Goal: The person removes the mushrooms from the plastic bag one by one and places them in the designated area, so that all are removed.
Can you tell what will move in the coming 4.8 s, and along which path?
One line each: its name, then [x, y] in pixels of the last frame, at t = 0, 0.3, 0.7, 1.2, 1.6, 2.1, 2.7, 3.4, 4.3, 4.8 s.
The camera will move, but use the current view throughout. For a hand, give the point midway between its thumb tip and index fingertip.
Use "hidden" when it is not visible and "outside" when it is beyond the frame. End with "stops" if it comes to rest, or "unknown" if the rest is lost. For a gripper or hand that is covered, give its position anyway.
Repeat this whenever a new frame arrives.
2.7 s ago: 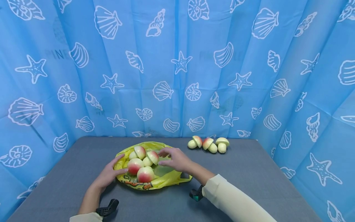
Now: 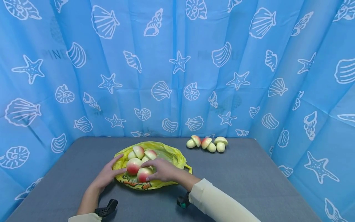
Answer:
red-capped toy mushroom: [144, 175] [147, 173] [152, 168] [162, 157] [172, 151] [182, 143] [194, 138] [212, 133] [232, 136] [237, 143]
right hand: [146, 174] [149, 172] [154, 166] [165, 155] [174, 150] [185, 142] [197, 137] [215, 132] [236, 135] [242, 141]

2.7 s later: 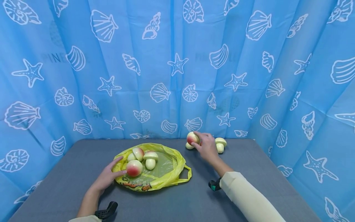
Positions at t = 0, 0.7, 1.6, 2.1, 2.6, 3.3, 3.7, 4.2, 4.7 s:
red-capped toy mushroom: [192, 139] [211, 134] [231, 137] [236, 143] [234, 148] stops
right hand: [196, 138] [214, 133] [235, 136] [240, 141] [239, 146] [237, 145] [236, 145] [236, 141] [227, 140]

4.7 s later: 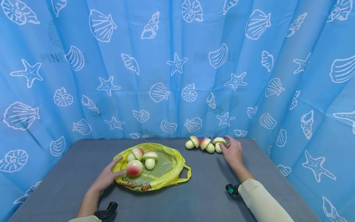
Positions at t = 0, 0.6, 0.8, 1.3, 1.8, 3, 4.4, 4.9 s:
right hand: [227, 140] [222, 141] [214, 142] [199, 144] [184, 146] [155, 154] [151, 167] [151, 166]

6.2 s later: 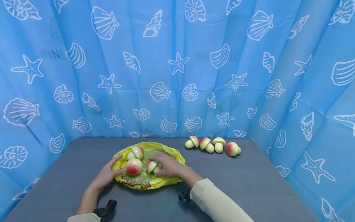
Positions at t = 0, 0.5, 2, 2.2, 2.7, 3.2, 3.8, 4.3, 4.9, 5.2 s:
red-capped toy mushroom: [154, 167] [158, 162] [190, 152] stops
right hand: [155, 167] [159, 162] [192, 151] [193, 153] [195, 153] [197, 151] [199, 152] [199, 152] [199, 152] [196, 152]

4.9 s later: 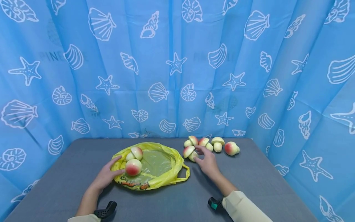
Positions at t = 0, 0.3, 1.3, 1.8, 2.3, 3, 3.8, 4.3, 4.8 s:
red-capped toy mushroom: [133, 167] [133, 167] [133, 167] [133, 167] [133, 167] [132, 168] [136, 171] [143, 170] [147, 169]
right hand: [198, 152] [194, 152] [175, 154] [163, 155] [150, 161] [137, 163] [136, 171] [143, 171] [148, 170]

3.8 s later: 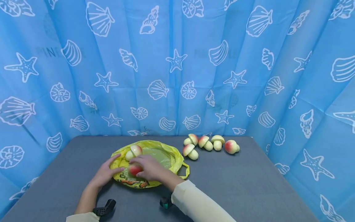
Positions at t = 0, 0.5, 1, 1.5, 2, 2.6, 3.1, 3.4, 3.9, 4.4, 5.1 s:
red-capped toy mushroom: [135, 169] [142, 169] [146, 167] [150, 167] [157, 159] [174, 150] [185, 148] [191, 147] [199, 149] [202, 154] [207, 154]
right hand: [135, 170] [142, 169] [147, 168] [151, 167] [157, 159] [176, 148] [188, 145] [195, 143] [204, 144] [206, 148] [213, 148]

